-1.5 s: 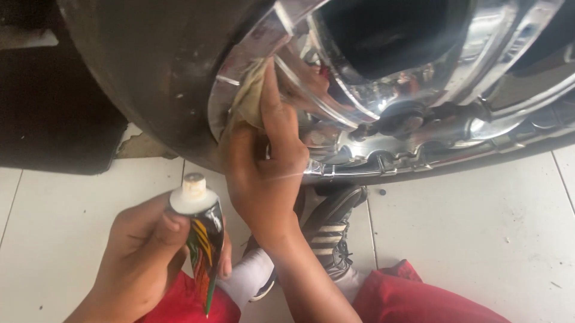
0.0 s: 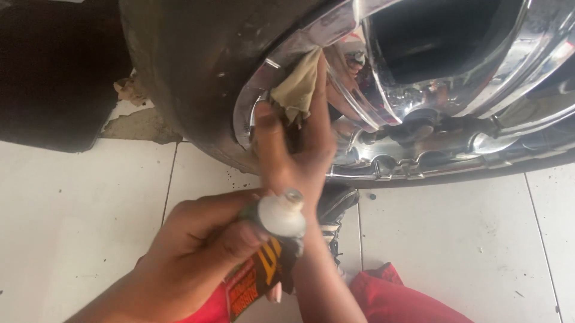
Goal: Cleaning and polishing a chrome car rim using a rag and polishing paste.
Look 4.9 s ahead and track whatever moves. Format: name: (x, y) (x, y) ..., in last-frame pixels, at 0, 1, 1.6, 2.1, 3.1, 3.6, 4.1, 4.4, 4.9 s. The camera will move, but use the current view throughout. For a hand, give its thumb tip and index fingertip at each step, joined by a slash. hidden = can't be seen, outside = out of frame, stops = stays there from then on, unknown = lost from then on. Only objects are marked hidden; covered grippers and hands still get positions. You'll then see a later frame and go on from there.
beige polishing rag: (293, 94) (291, 103) (307, 100) (301, 110) (293, 91) (385, 53) (385, 76) (385, 45) (384, 61)
tube of polishing paste: (265, 256) (219, 248) (239, 242) (270, 253) (279, 249) (258, 245) (256, 227) (264, 231) (250, 232)
left hand: (257, 225)/(297, 227) (198, 221)/(241, 210) (226, 212)/(259, 225) (264, 221)/(297, 225) (278, 201)/(300, 226) (257, 198)/(286, 214) (252, 189)/(273, 212) (259, 191)/(281, 215) (241, 195)/(265, 221)
right hand: (257, 112)/(312, 55) (255, 126)/(260, 106) (266, 127)/(270, 110) (264, 127)/(278, 111) (252, 122)/(265, 107) (348, 73)/(379, 21) (354, 82)/(385, 42) (343, 70)/(361, 62) (351, 67)/(371, 39)

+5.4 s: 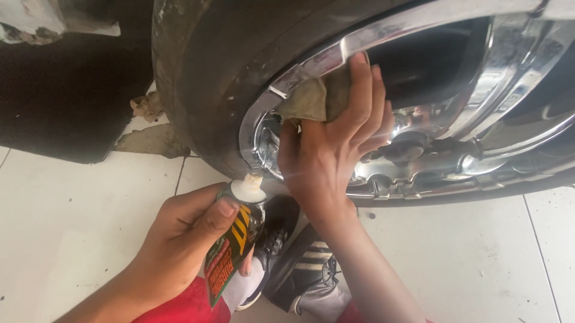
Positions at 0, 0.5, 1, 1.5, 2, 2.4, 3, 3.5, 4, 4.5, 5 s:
beige polishing rag: (314, 99) (309, 101) (308, 105) (302, 106) (305, 107) (303, 114) (290, 103) (286, 106) (314, 132) (289, 107) (366, 213)
tube of polishing paste: (234, 237) (230, 237) (229, 237) (225, 238) (225, 240) (233, 239) (252, 235) (251, 239) (233, 243) (233, 245) (251, 257)
left hand: (227, 204)/(255, 222) (221, 203)/(250, 219) (220, 204)/(250, 221) (216, 207)/(249, 216) (216, 207)/(248, 220) (224, 205)/(257, 214) (246, 204)/(275, 216) (244, 207)/(270, 225) (227, 209)/(251, 235) (224, 212)/(256, 224) (254, 227)/(278, 237)
right hand: (289, 116)/(302, 90) (292, 126)/(295, 101) (318, 138)/(316, 99) (304, 132)/(309, 74) (325, 134)/(317, 84) (320, 132)/(312, 83) (315, 134)/(299, 73) (320, 131)/(302, 78) (333, 150)/(324, 119) (294, 126)/(292, 86) (368, 211)/(379, 192)

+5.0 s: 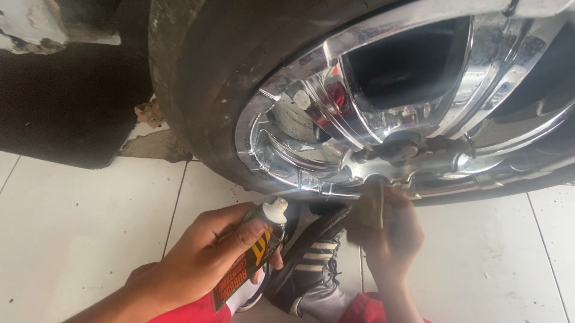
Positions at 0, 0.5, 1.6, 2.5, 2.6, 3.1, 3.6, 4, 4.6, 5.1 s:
beige polishing rag: (368, 211) (372, 243) (330, 278) (335, 282) (335, 280) (321, 273) (320, 267) stops
tube of polishing paste: (254, 251) (275, 268) (289, 266) (298, 273) (298, 273) (296, 257) (288, 251) (291, 254) (288, 256) (275, 252)
left hand: (257, 222)/(281, 233) (287, 252)/(299, 253) (313, 250)/(313, 261) (322, 261)/(322, 270) (324, 261)/(326, 269) (316, 241)/(326, 247) (309, 233)/(316, 242) (309, 238)/(317, 245) (308, 239)/(317, 245) (295, 232)/(310, 233)
right hand: (371, 208)/(381, 190) (379, 234)/(372, 216) (340, 270)/(335, 234) (335, 286)/(337, 242) (336, 288)/(338, 241) (324, 270)/(330, 223) (319, 260)/(320, 216) (322, 266)/(322, 223) (321, 266)/(319, 224) (331, 256)/(331, 213)

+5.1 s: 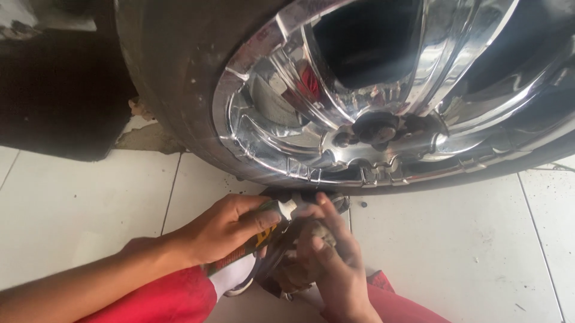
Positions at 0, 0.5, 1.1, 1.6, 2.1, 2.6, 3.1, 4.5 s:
beige polishing rag: (305, 251) (274, 184) (187, 166) (167, 172) (164, 180) (194, 167) (202, 171) (258, 201)
tube of polishing paste: (259, 236) (231, 218) (144, 186) (110, 195) (103, 201) (140, 186) (148, 191) (203, 225)
left hand: (277, 217)/(295, 219) (232, 184)/(260, 199) (139, 151)/(183, 156) (155, 137)/(171, 166) (122, 157)/(137, 181) (30, 99)/(72, 157) (138, 160)/(160, 203) (186, 198)/(206, 186)
right hand: (315, 240)/(317, 200) (309, 144)/(347, 92) (297, 57)/(382, 4) (288, 51)/outside (289, 47)/outside (294, 59)/(356, 2) (287, 84)/(331, 15) (352, 71)/(353, 92)

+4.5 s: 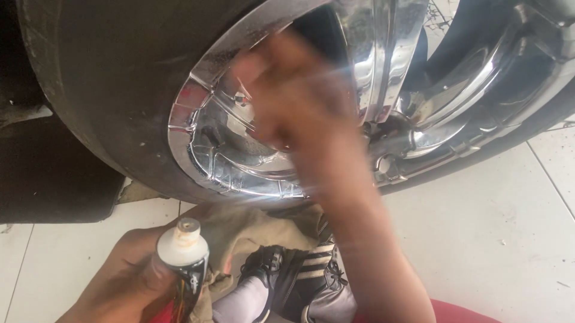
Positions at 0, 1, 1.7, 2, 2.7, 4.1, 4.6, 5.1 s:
beige polishing rag: (241, 233) (237, 231) (225, 235) (220, 212) (258, 75) (259, 56) (287, 57) (266, 68)
tube of polishing paste: (186, 274) (188, 270) (175, 289) (213, 270) (121, 249) (83, 237) (78, 242) (74, 247)
left hand: (159, 253)/(186, 230) (160, 249)/(187, 227) (149, 252)/(214, 222) (192, 243)/(237, 230) (98, 239)/(169, 226) (19, 194)/(68, 250) unknown
right hand: (269, 102)/(281, 120) (225, 119)/(229, 77) (265, 218)/(265, 205) (232, 233)/(224, 199) (282, 40)/(305, 8) (254, 107)/(233, 56) (272, 39)/(281, 29) (247, 53)/(250, 45)

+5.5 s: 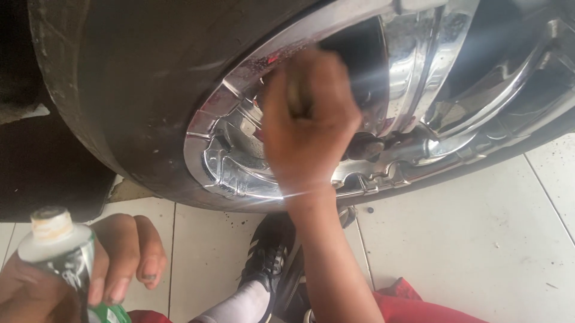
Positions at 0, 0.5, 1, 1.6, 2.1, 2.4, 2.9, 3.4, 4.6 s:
beige polishing rag: (298, 90) (315, 74) (340, 62) (354, 56) (288, 104) (297, 95) (336, 66) (320, 66) (277, 90)
tube of polishing paste: (68, 273) (73, 283) (83, 270) (113, 290) (152, 299) (165, 300) (179, 300) (177, 298) (184, 296)
left hand: (50, 237)/(95, 298) (59, 275)/(93, 306) (86, 256)/(108, 297) (86, 262)/(132, 311) (127, 265)/(177, 311) (133, 266)/(185, 308) (152, 272)/(209, 282) (150, 266)/(206, 294) (161, 269)/(203, 302)
right hand: (293, 62)/(295, 51) (296, 70)/(350, 23) (315, 54)/(319, 40) (304, 59)/(310, 50) (292, 74)/(299, 57) (295, 63)/(300, 50) (308, 56)/(315, 44) (301, 68)/(301, 48) (279, 80)/(281, 72)

